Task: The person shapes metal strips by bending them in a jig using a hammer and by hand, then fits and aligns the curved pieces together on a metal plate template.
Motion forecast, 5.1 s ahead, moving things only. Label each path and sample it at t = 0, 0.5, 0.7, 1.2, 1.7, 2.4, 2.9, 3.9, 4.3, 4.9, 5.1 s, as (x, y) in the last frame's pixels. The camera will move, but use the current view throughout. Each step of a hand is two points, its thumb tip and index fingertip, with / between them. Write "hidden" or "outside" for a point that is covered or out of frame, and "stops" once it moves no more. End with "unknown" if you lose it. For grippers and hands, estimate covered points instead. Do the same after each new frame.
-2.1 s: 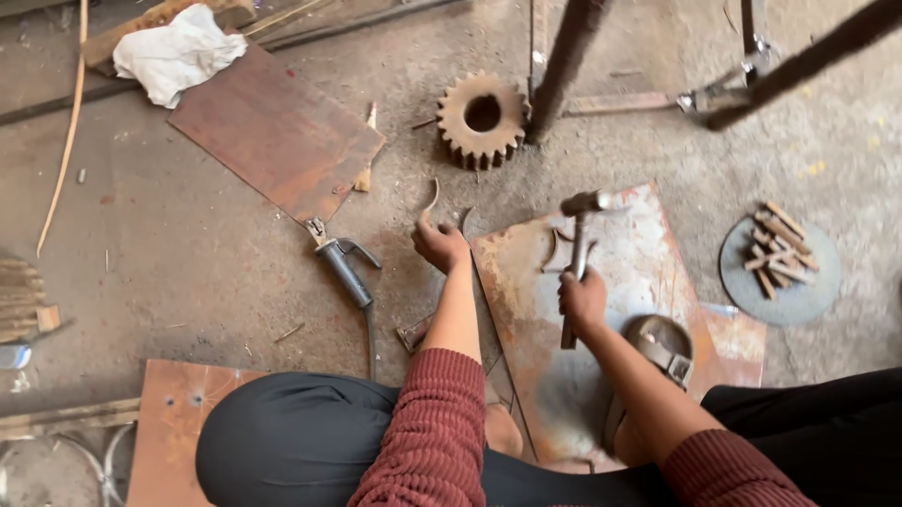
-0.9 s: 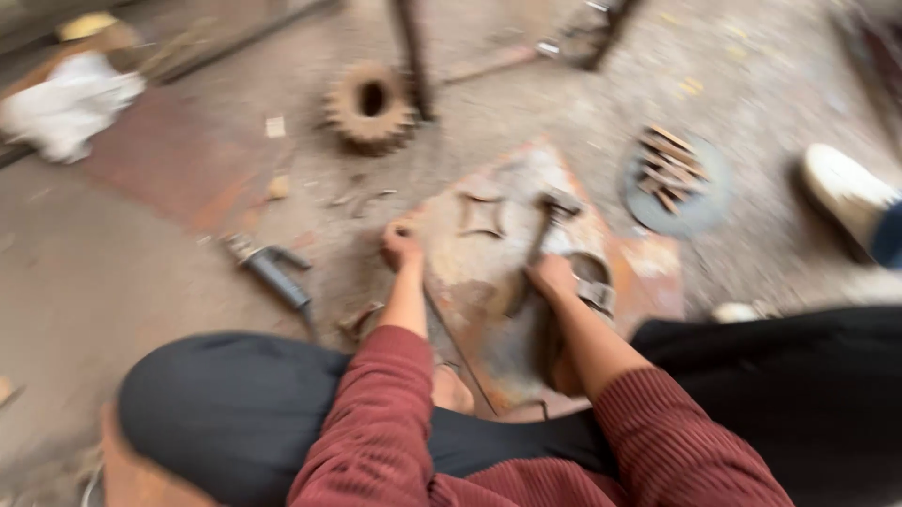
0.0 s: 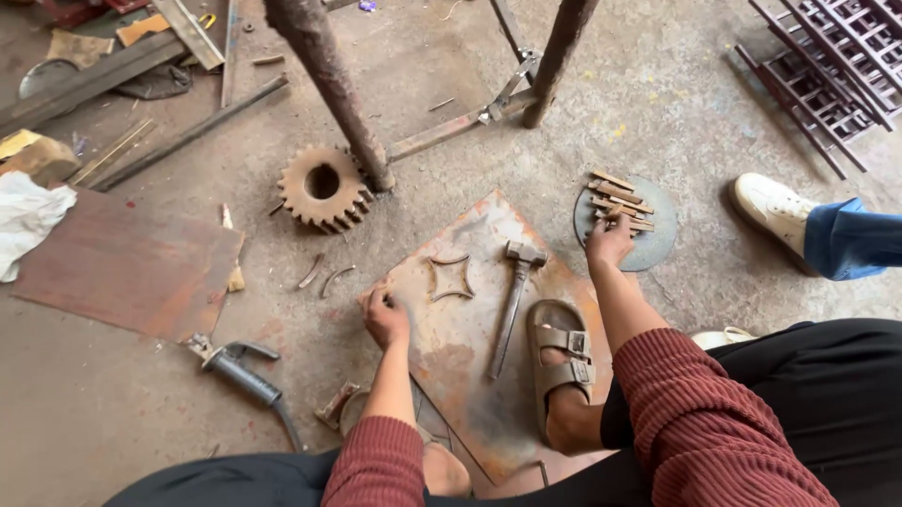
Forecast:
metal hammer: (513, 296) (513, 296) (513, 296) (516, 298) (536, 272) (404, 179) (401, 186) (422, 203) (396, 198) (409, 208) (403, 204)
rusty flat metal strip: (617, 215) (434, 247) (416, 259) (358, 236) (296, 212) (314, 211) (311, 215) (315, 216) (321, 227) (335, 231) (339, 232)
left hand: (390, 298)/(387, 291) (422, 251)/(428, 250) (415, 257)/(415, 247) (369, 239)/(364, 233) (304, 213)/(290, 211) (319, 213)/(311, 209) (316, 215)/(307, 210) (317, 220)/(307, 210) (321, 233)/(312, 237) (333, 237)/(337, 236) (339, 239)/(341, 236)
right hand: (597, 219)/(606, 213) (445, 276)/(438, 265) (427, 286)/(422, 276) (487, 294)/(504, 281) (490, 323)/(514, 310) (329, 239)/(341, 241) (322, 233)/(338, 243) (355, 233)/(375, 247) (336, 231)/(357, 235) (355, 237)/(377, 251) (352, 235)/(375, 241)

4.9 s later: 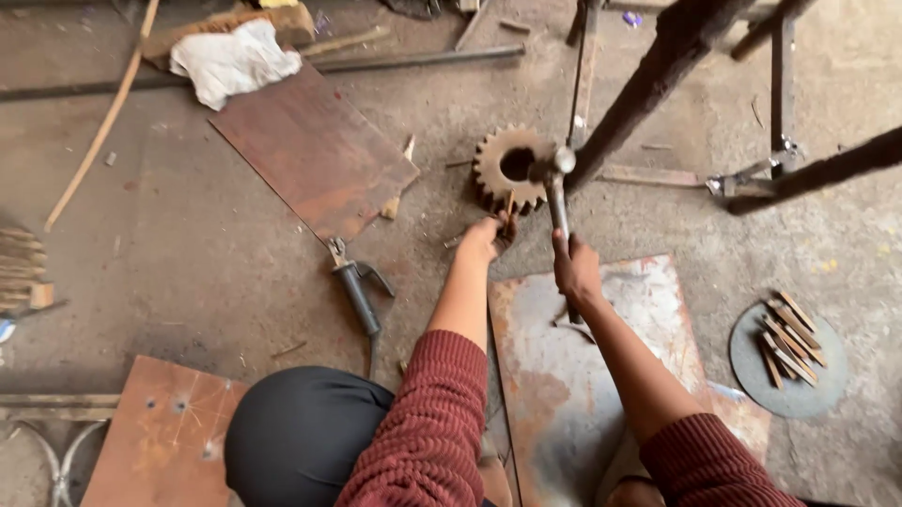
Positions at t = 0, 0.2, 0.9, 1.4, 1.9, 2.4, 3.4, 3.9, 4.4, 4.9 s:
metal hammer: (558, 214) (555, 208) (560, 223) (561, 193) (555, 193) (628, 315) (631, 360) stops
rusty flat metal strip: (509, 207) (511, 210) (495, 197) (499, 205) (498, 208) (494, 219) (642, 162) outside outside outside
left hand: (504, 212)/(508, 212) (507, 216)/(512, 214) (498, 197)/(494, 196) (496, 207)/(494, 217) (495, 211)/(490, 213) (495, 218)/(492, 222) (618, 158)/(613, 155) (655, 4)/outside outside outside
right hand: (555, 230)/(560, 252) (554, 227)/(562, 242) (557, 231)/(563, 258) (550, 220)/(552, 233) (548, 220)/(558, 233) (617, 319)/(613, 341) (608, 359)/(605, 370) (604, 365)/(607, 372) (603, 366)/(605, 374) (608, 359)/(611, 371)

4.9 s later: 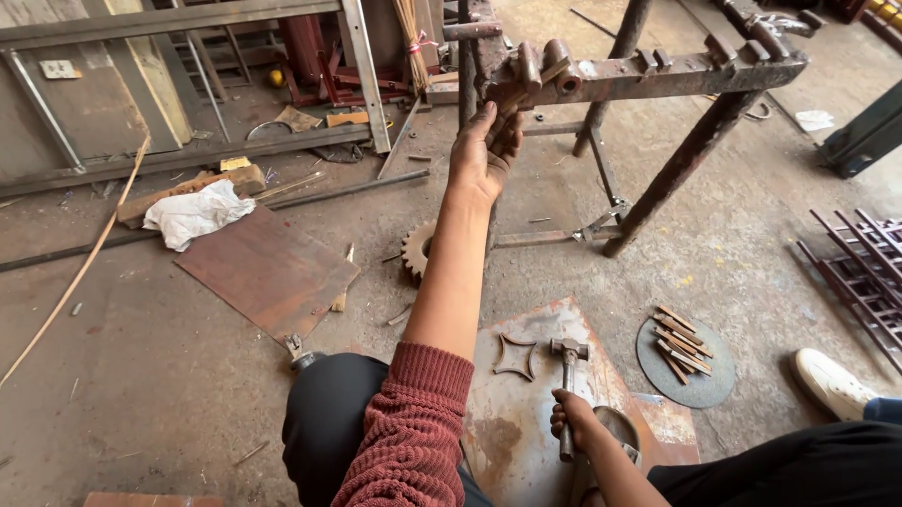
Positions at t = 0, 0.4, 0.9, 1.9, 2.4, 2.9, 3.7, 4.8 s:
metal hammer: (568, 383) (611, 287) (680, 49) (716, 63) (769, 85) (665, 56) (678, 71) (743, 75)
rusty flat metal strip: (536, 83) (548, 78) (549, 84) (552, 86) (550, 79) (559, 77) (565, 75) (570, 68)
left hand: (490, 105)/(502, 107) (512, 104)/(513, 100) (500, 100)/(509, 100) (515, 107)/(507, 116) (514, 103)/(508, 112) (518, 97)/(524, 94) (523, 98)/(526, 96) (531, 92)/(528, 85)
right hand: (553, 388)/(558, 397) (599, 313)/(598, 321) (646, 60)/(669, 57) (680, 67)/(701, 81) (735, 17)/(730, 55) (653, 94)/(676, 112) (670, 63)/(678, 91) (733, 10)/(724, 49)

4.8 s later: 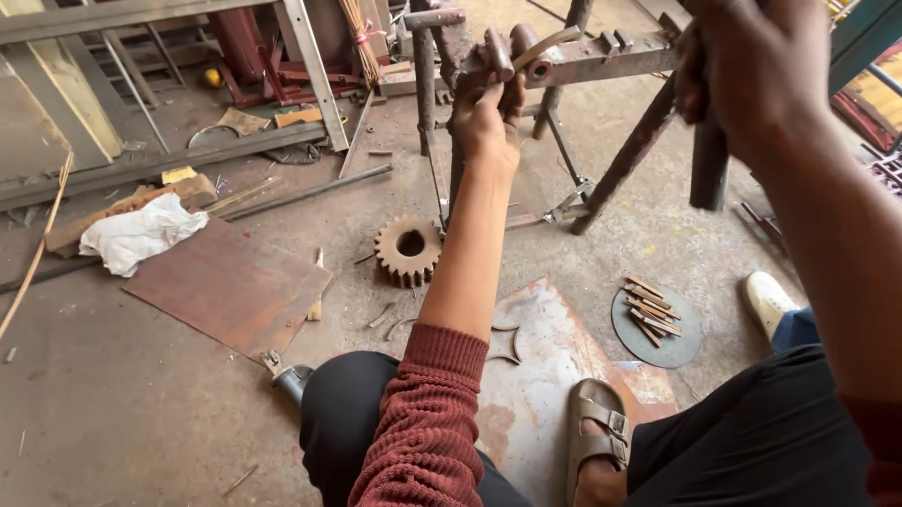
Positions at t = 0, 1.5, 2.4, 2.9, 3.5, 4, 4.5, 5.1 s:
metal hammer: (716, 49) (653, 25) (619, 60) (689, 198) (654, 238) (649, 237) (653, 247) (636, 261)
rusty flat metal strip: (536, 51) (531, 58) (514, 67) (546, 115) (577, 236) (594, 236) (601, 229) (534, 74)
left hand: (499, 78)/(495, 70) (487, 84)/(496, 82) (478, 94)/(481, 93) (552, 147)/(558, 125) (586, 264)/(596, 252) (602, 252)/(592, 204) (567, 217)/(558, 217) (522, 96)/(500, 117)
right hand: outside/(696, 25) (641, 12)/(638, 38) (618, 79)/(624, 104) (652, 212)/(670, 221) (619, 282)/(641, 248) (625, 260)/(630, 263) (657, 229)/(643, 251) (637, 240)/(626, 261)

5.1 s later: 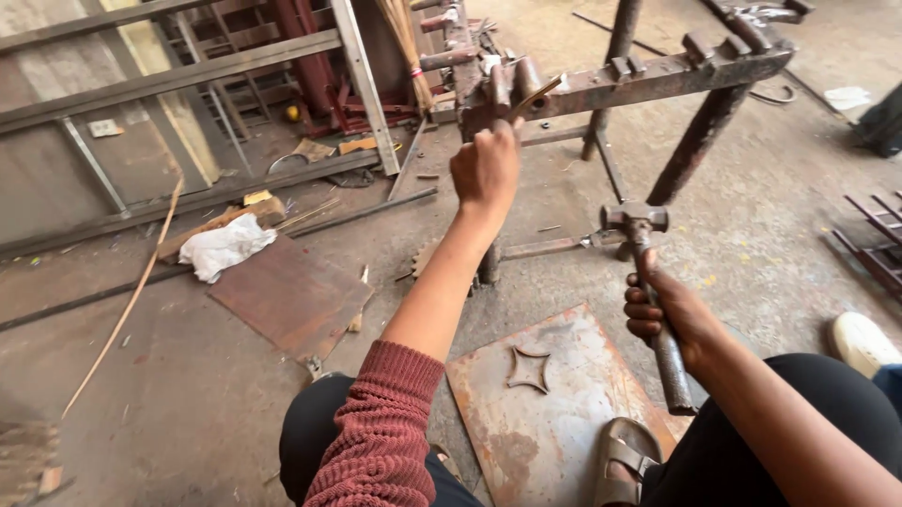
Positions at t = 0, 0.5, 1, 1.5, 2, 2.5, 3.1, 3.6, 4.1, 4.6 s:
metal hammer: (648, 282) (649, 281) (757, 88) (662, 34) (682, 37) (782, 73) (707, 89) (681, 112) (682, 252) (673, 260)
left hand: (518, 120)/(501, 140) (515, 111)/(498, 124) (515, 107)/(489, 113) (508, 111)/(489, 104) (511, 114)/(493, 117) (512, 121)/(495, 124) (506, 128)/(491, 133) (513, 133)/(494, 137) (513, 132)/(504, 147) (519, 121)/(503, 130)
right hand: (649, 260)/(638, 281) (644, 268)/(639, 285) (736, 141)/(717, 156) (645, 76)/(664, 103) outside/(691, 14) (711, 8)/(704, 41) (657, 5)/(661, 46) (657, 144)/(671, 166) (673, 241)/(674, 258) (668, 247)/(664, 261)

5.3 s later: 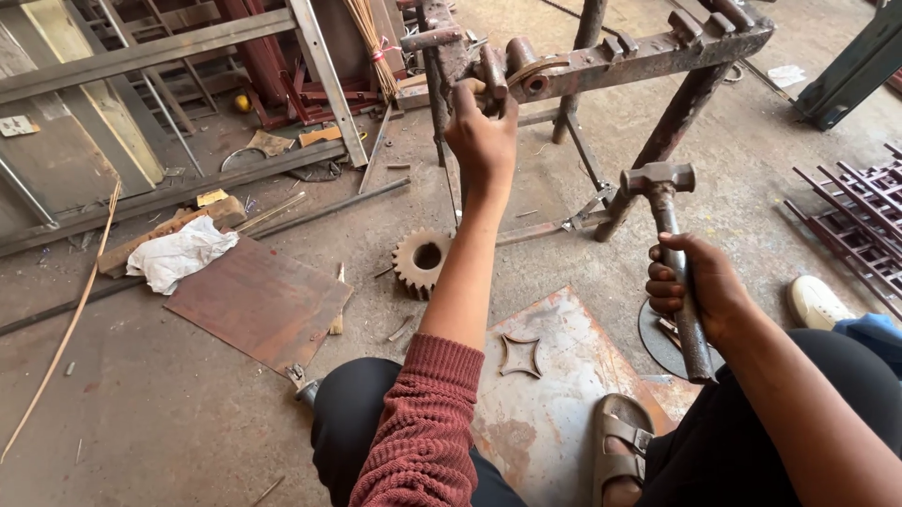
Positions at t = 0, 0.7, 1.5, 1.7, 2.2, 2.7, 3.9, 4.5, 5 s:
metal hammer: (672, 251) (754, 102) (672, 51) (664, 37) (629, 194) (603, 345) (580, 363) stops
rusty flat metal strip: (526, 72) (527, 68) (516, 75) (512, 74) (516, 106) (571, 206) (521, 333) (522, 356) (521, 358)
left hand: (508, 93)/(488, 88) (511, 93)/(486, 75) (496, 105)/(473, 80) (492, 105)/(470, 83) (507, 138)/(500, 134) (550, 216)/(550, 204) (513, 335)/(506, 331) (502, 350)/(503, 347) (500, 357)/(504, 357)
right hand: (666, 242)/(665, 255) (819, 3)/(770, 47) (651, 56)/(652, 79) (639, 51)/(643, 78) (612, 217)/(617, 230) (587, 344)/(589, 352) (537, 346)/(533, 340) (537, 364)/(539, 357) (538, 365)/(542, 358)

